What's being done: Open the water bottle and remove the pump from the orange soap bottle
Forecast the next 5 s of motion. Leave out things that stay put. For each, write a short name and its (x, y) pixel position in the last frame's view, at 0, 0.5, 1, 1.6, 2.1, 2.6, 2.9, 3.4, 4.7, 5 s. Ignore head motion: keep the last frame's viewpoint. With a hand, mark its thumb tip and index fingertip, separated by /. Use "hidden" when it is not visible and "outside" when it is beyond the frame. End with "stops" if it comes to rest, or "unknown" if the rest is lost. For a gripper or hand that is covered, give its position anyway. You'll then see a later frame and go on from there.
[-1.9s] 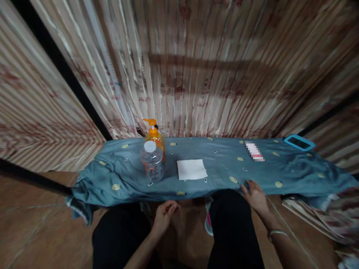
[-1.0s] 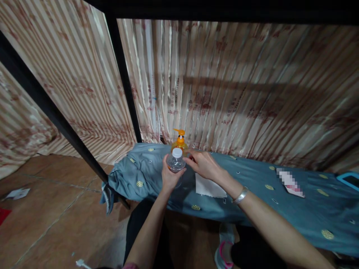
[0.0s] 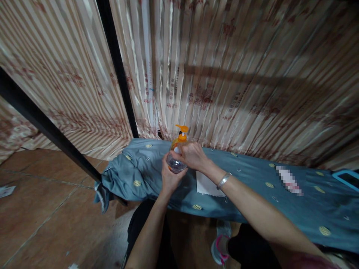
white bottle cap: (177, 150) (177, 150) (179, 150) (177, 150) (176, 148) (176, 148) (177, 149) (178, 149) (224, 178) (243, 189)
right hand: (171, 153)/(179, 151) (172, 154)/(179, 151) (176, 155)/(181, 153) (171, 157)/(178, 148) (167, 151)/(176, 149) (169, 150)/(178, 144) (179, 155)/(174, 147) (176, 157)/(175, 146) (219, 183)/(221, 180) (234, 188)/(236, 187)

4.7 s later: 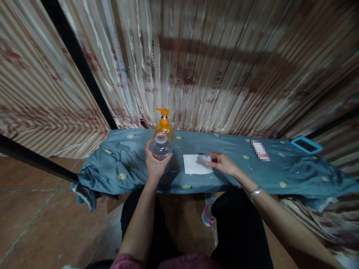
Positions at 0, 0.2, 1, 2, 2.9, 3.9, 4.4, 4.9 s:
white bottle cap: (208, 158) (225, 165) hidden hidden hidden hidden hidden hidden
orange soap bottle: (165, 133) (165, 133) (165, 133) (182, 138) (200, 149) stops
orange pump with dip tube: (164, 117) (164, 117) (164, 117) (191, 113) (212, 130) (209, 127) (210, 128) (211, 130)
left hand: (171, 154)/(150, 140) (169, 154)/(147, 140) (171, 156)/(146, 142) (172, 157)/(145, 141) (205, 159)/(194, 142) (206, 158)/(194, 146) stops
right hand: (204, 163)/(205, 161) (217, 165)/(219, 164) (187, 142)/(189, 131) (181, 121)/(185, 122) (201, 137)/(203, 134) (201, 141)/(201, 136) (202, 143)/(202, 131) (199, 143)/(203, 132)

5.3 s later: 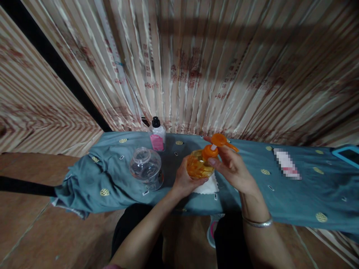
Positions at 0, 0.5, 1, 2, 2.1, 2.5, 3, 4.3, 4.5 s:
orange pump with dip tube: (214, 146) (212, 145) (233, 142) (270, 130) (280, 131) hidden (261, 186) (305, 218) (313, 224)
right hand: (202, 160)/(202, 149) (203, 160)/(203, 149) (212, 154)/(217, 143) (235, 141)/(250, 129) (238, 140)/(255, 130) unknown

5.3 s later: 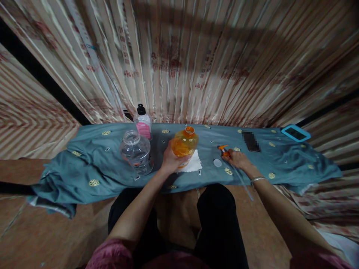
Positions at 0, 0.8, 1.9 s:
orange pump with dip tube: (227, 155) (226, 156) (229, 162)
left hand: (190, 155)/(178, 141) (191, 159)/(178, 138) (155, 158)/(124, 142)
right hand: (222, 156)/(226, 155) (224, 165)/(228, 158) (192, 219)/(188, 203)

